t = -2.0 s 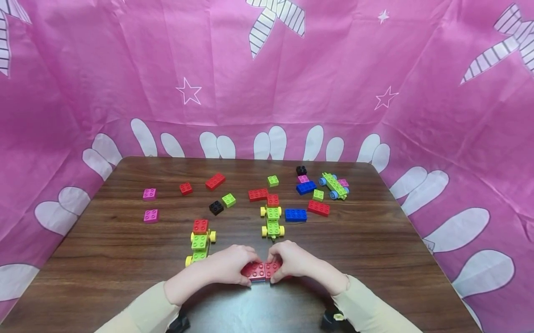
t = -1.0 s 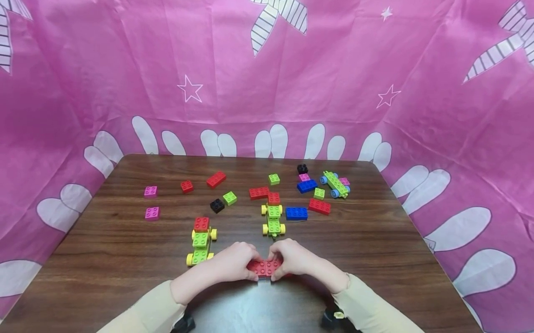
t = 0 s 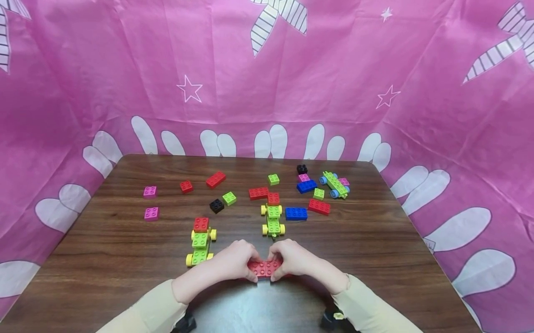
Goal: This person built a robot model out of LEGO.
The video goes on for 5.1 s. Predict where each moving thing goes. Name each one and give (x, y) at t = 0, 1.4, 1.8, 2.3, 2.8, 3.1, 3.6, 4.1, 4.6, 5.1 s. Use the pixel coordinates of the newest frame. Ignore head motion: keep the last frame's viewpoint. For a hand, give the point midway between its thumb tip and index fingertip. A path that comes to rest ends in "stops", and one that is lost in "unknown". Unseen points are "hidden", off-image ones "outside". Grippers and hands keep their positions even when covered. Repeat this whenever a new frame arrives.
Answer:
long red brick assembly: (264, 269) (264, 269) (264, 269) (264, 270) (264, 270) (264, 269) (263, 269) (263, 266) (261, 253) (259, 241)
left hand: (265, 278) (264, 279) (263, 278) (263, 279) (264, 278) (257, 279) (254, 281) (255, 274) (256, 259) (254, 247)
right hand: (274, 275) (274, 277) (274, 276) (274, 276) (274, 276) (269, 276) (263, 278) (263, 274) (259, 260) (254, 247)

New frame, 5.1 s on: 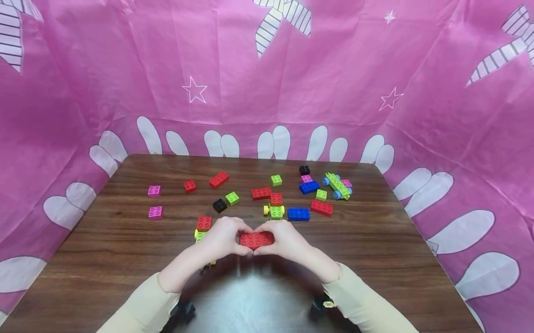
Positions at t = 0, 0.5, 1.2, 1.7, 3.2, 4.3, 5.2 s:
long red brick assembly: (262, 240) (257, 226) (250, 214) (245, 207) (239, 208) (248, 215) (248, 217)
green brick car with yellow wheels and red top: (204, 240) (204, 240) (204, 240) (204, 240) (209, 240) (230, 240) (230, 240)
left hand: (257, 247) (251, 231) (227, 212) (211, 218) (217, 224) (237, 226) (237, 227)
right hand: (257, 247) (249, 232) (241, 217) (236, 208) (229, 210) (238, 218) (238, 220)

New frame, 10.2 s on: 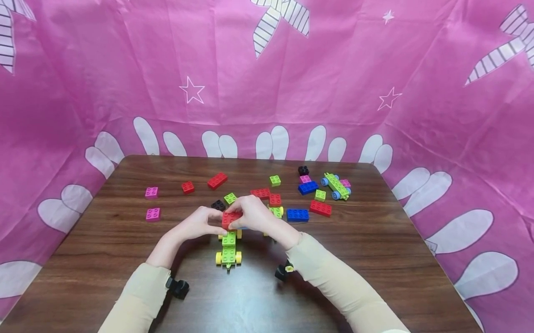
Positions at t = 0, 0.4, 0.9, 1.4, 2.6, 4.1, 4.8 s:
green brick car with yellow wheels and red top: (275, 216) (275, 216) (275, 216) (275, 216) (275, 216) (275, 218) (271, 229)
left hand: (234, 229) (234, 229) (233, 229) (233, 230) (246, 202) (263, 223) (264, 216)
right hand: (229, 223) (229, 222) (229, 222) (230, 220) (276, 192) (281, 201) (276, 210)

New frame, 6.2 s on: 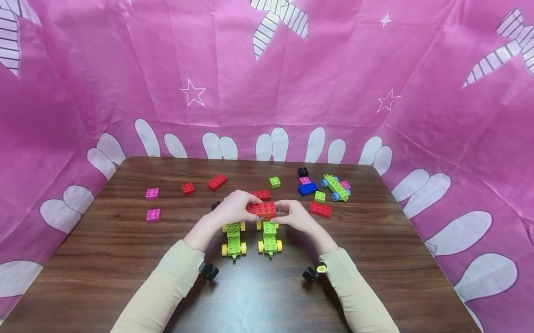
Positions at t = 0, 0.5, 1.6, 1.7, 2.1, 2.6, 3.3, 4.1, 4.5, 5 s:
left hand: (266, 213) (267, 213) (276, 211) (276, 212) (276, 211) (276, 212) (276, 211) (276, 212) (276, 212) (268, 201)

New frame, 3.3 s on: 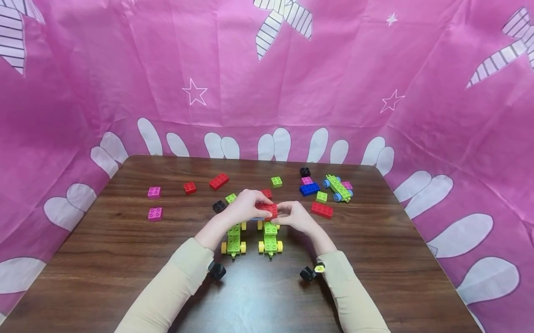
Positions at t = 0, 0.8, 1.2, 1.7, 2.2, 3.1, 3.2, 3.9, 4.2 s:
left hand: (277, 212) (278, 212) (277, 212) (269, 201) (241, 189) (224, 203) (224, 205) (225, 208) (226, 209)
right hand: (276, 216) (276, 218) (276, 217) (274, 213) (262, 206) (253, 214) stops

